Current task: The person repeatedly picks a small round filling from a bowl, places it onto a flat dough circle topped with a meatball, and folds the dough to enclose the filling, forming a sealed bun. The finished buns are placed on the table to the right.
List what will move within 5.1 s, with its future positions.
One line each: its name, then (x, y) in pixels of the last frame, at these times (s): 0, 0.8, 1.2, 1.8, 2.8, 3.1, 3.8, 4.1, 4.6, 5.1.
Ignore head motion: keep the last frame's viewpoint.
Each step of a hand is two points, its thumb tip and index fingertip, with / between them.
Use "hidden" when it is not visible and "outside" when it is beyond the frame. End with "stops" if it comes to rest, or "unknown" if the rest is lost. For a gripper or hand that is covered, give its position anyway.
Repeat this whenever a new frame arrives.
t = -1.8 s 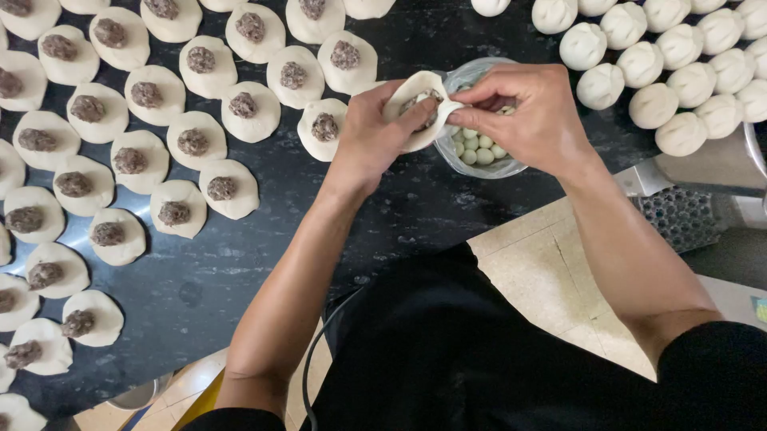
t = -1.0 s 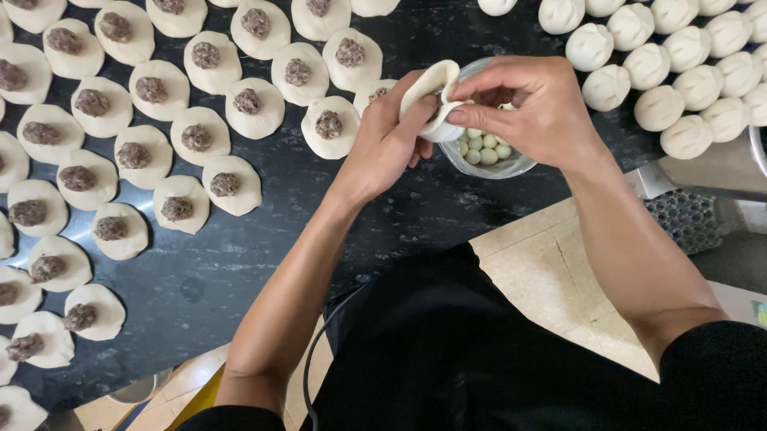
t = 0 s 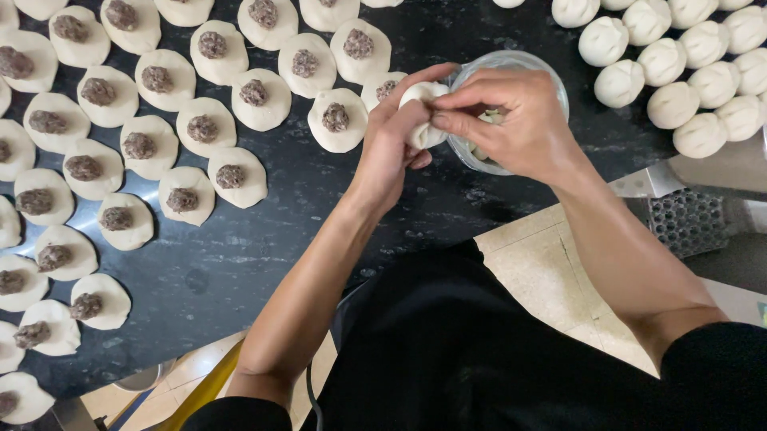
white dough bun with meat filling: (424, 114) (426, 111) (525, 54) (534, 27) (520, 23) stops
white dough bun with meat filling: (337, 120) (337, 120) (337, 120) (337, 120) (330, 122) (337, 113) (412, 105) (405, 95) (409, 93) (432, 123)
small peeled quail egg: hidden hidden hidden hidden hidden (452, 150) (419, 99) (413, 92) (416, 91) (437, 126)
left hand: (423, 100)/(452, 66) (436, 77)/(450, 76) (454, 77)/(444, 68) (436, 128)/(433, 133) (348, 134)/(317, 111) (355, 134)/(318, 98) (404, 83)/(422, 80) (413, 90)/(415, 74) (420, 89)/(419, 74) (440, 111)/(451, 90)
right hand: (436, 122)/(438, 104) (437, 127)/(441, 110) (536, 57)/(546, 46) (537, 23)/(544, 13) (469, 114)/(464, 103) (458, 162)/(447, 148) (417, 114)/(427, 86) (438, 120)/(443, 81) (444, 112)/(447, 85) (459, 122)/(455, 89)

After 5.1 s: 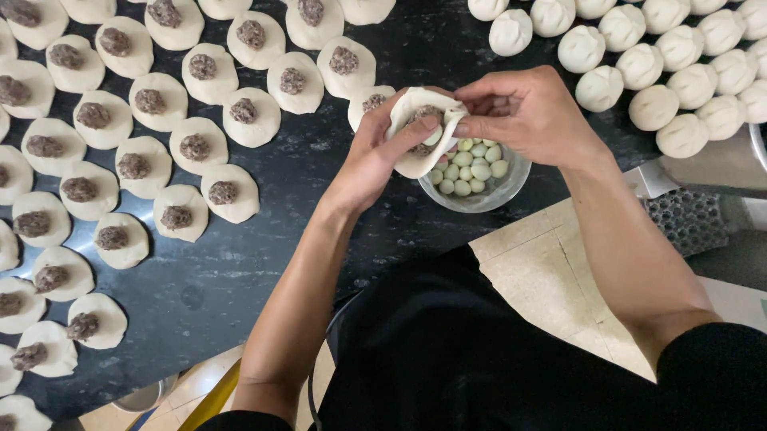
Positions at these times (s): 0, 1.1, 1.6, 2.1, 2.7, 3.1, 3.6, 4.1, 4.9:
white dough bun with meat filling: (424, 131) (432, 126) (430, 120) (427, 120) (413, 134) (419, 120) (498, 108) (548, 59) (534, 61)
white dough bun with meat filling: (372, 108) (372, 108) (372, 108) (372, 108) (372, 108) (372, 108) (372, 108) (372, 108) (392, 109)
left hand: (433, 118)/(444, 98) (431, 123)/(431, 85) (421, 119)/(442, 96) (415, 106)/(437, 96) (376, 93)/(432, 109) (411, 91)/(435, 92) (426, 79)/(443, 68) (354, 99)/(347, 101) (405, 115)/(381, 98)
right hand: (453, 129)/(448, 97) (444, 124)/(445, 99) (441, 127)/(445, 98) (448, 120)/(452, 104) (430, 139)/(425, 118) (422, 143)/(434, 103) (505, 109)/(511, 95) (550, 58)/(559, 47) (458, 155)/(461, 135)

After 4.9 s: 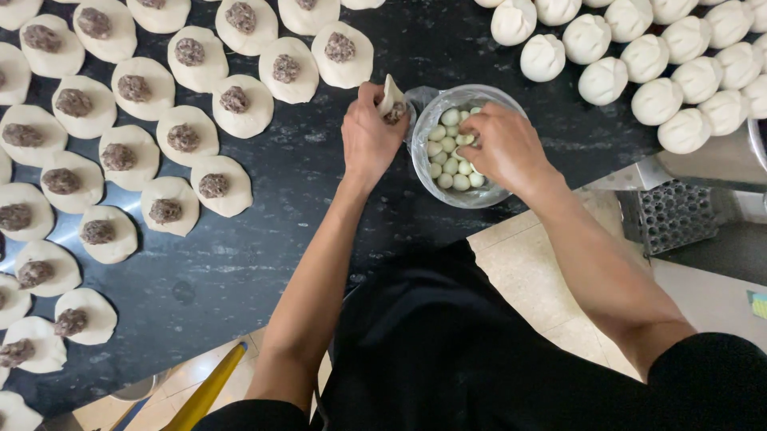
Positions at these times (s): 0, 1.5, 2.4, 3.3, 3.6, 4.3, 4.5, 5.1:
white dough bun with meat filling: (393, 105) (417, 118) (397, 102) (427, 130) (435, 145) (429, 113) (434, 129) (437, 133)
small peeled quail egg: (466, 140) (431, 107) (405, 90) (429, 120) hidden hidden hidden hidden
left hand: (405, 111)/(381, 93) (413, 105)/(424, 90) (392, 89)/(400, 75) (438, 119)/(441, 87) (441, 137)/(454, 110) (423, 110)/(419, 83) (429, 119)/(446, 97) (424, 114)/(447, 94)
right hand: (458, 152)/(461, 132) (431, 123)/(429, 78) (433, 146)/(435, 106) (459, 127)/(462, 108) (455, 145)/(448, 101) (453, 113)/(460, 96) (447, 136)/(454, 117) (456, 129)/(458, 113)

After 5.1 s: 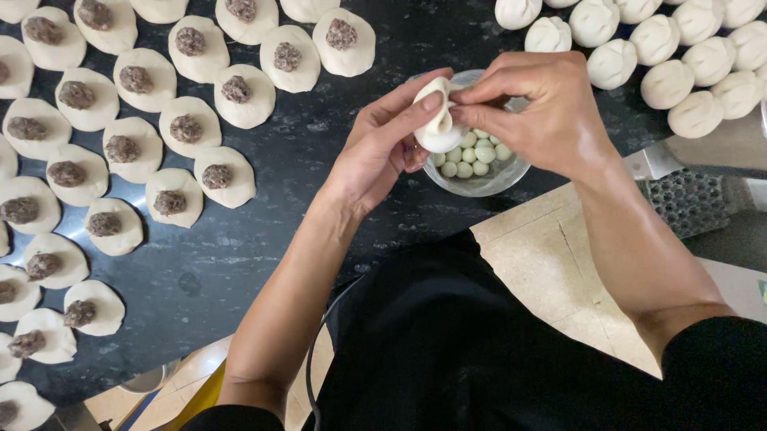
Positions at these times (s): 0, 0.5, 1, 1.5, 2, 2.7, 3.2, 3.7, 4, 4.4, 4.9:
white dough bun with meat filling: (436, 115) (424, 123) (431, 106) (514, 110) (631, 105) (615, 127) stops
white dough bun with meat filling: (289, 59) (289, 59) (289, 59) (289, 59) (289, 59) (289, 59) (289, 59) (311, 54) (304, 34) (238, 136) (231, 166)
plastic-lined bowl of quail eggs: (475, 136) (475, 136) (475, 136) (475, 136) (475, 136) (462, 136) (355, 151) (344, 148) (414, 124) stops
small peeled quail egg: hidden hidden hidden hidden hidden hidden hidden hidden hidden (315, 133) (254, 144)
left hand: (424, 99)/(448, 79) (376, 79)/(446, 82) (404, 67)/(452, 88) (473, 61)/(489, 54) (513, 68)/(522, 75) (301, 42)/(299, 44) (277, 48)/(271, 55) (332, 67)/(296, 22) (326, 53)/(291, 18) (224, 115)/(254, 105) (265, 146)/(271, 127)
right hand: (457, 114)/(460, 97) (445, 121)/(440, 103) (422, 130)/(432, 79) (529, 105)/(536, 98) (644, 96)/(647, 96) (506, 104)/(507, 89) (392, 112)/(387, 99) (379, 109)/(373, 97) (337, 132)/(322, 118) (317, 141)/(309, 122) (272, 154)/(251, 132)

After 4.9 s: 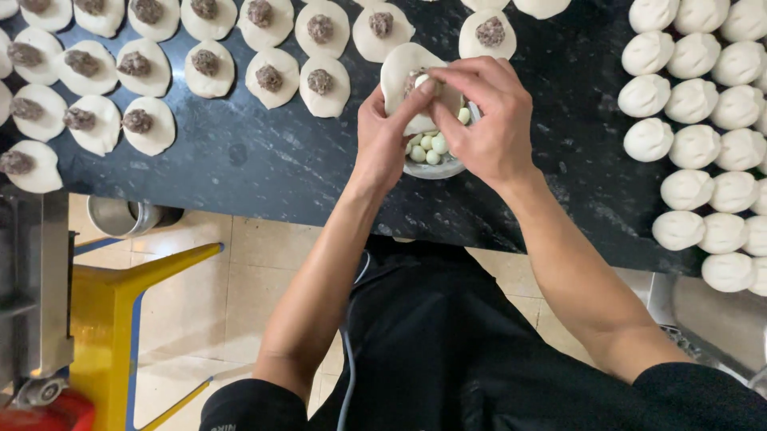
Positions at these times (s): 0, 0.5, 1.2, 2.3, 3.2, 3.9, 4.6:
white dough bun with meat filling: (418, 87) (468, 54) (542, 84) (572, 82) (601, 89) (589, 74) (687, 93)
small peeled quail egg: (424, 83) (459, 57) (515, 102) hidden hidden hidden hidden
left hand: (424, 90)/(428, 78) (455, 58)/(466, 55) (521, 104)/(527, 92) (535, 93)/(530, 67) (551, 96)/(566, 91) (502, 42)/(554, 100) (620, 43)/(643, 65)
right hand: (430, 99)/(432, 69) (486, 106)/(488, 75) (535, 120)/(544, 88) (554, 111)/(567, 92) (567, 118)/(577, 98) (539, 142)/(572, 70) (629, 118)/(638, 107)

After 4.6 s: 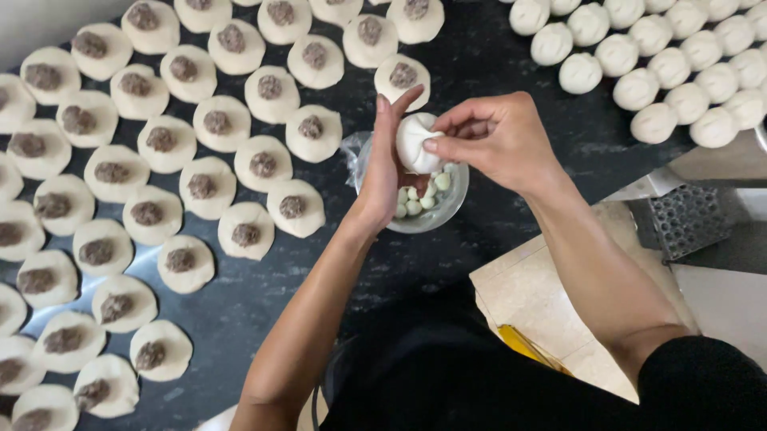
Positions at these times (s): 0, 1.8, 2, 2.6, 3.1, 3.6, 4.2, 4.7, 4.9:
white dough bun with meat filling: (419, 142) outside (441, 22) hidden hidden hidden hidden hidden (377, 203)
white dough bun with meat filling: hidden hidden (358, 56) (268, 241) (240, 256) (242, 299) (206, 303) (235, 263) (249, 281)
small peeled quail egg: hidden hidden hidden hidden (306, 201) (226, 306) (196, 297) (230, 253) (248, 269)
right hand: (435, 142)/(438, 128) outside (439, 15)/(448, 2) (346, 243)/(329, 228) (305, 210)/(295, 193) (237, 308)/(223, 296) (246, 315)/(219, 310) (272, 270)/(265, 239) (290, 289)/(284, 268)

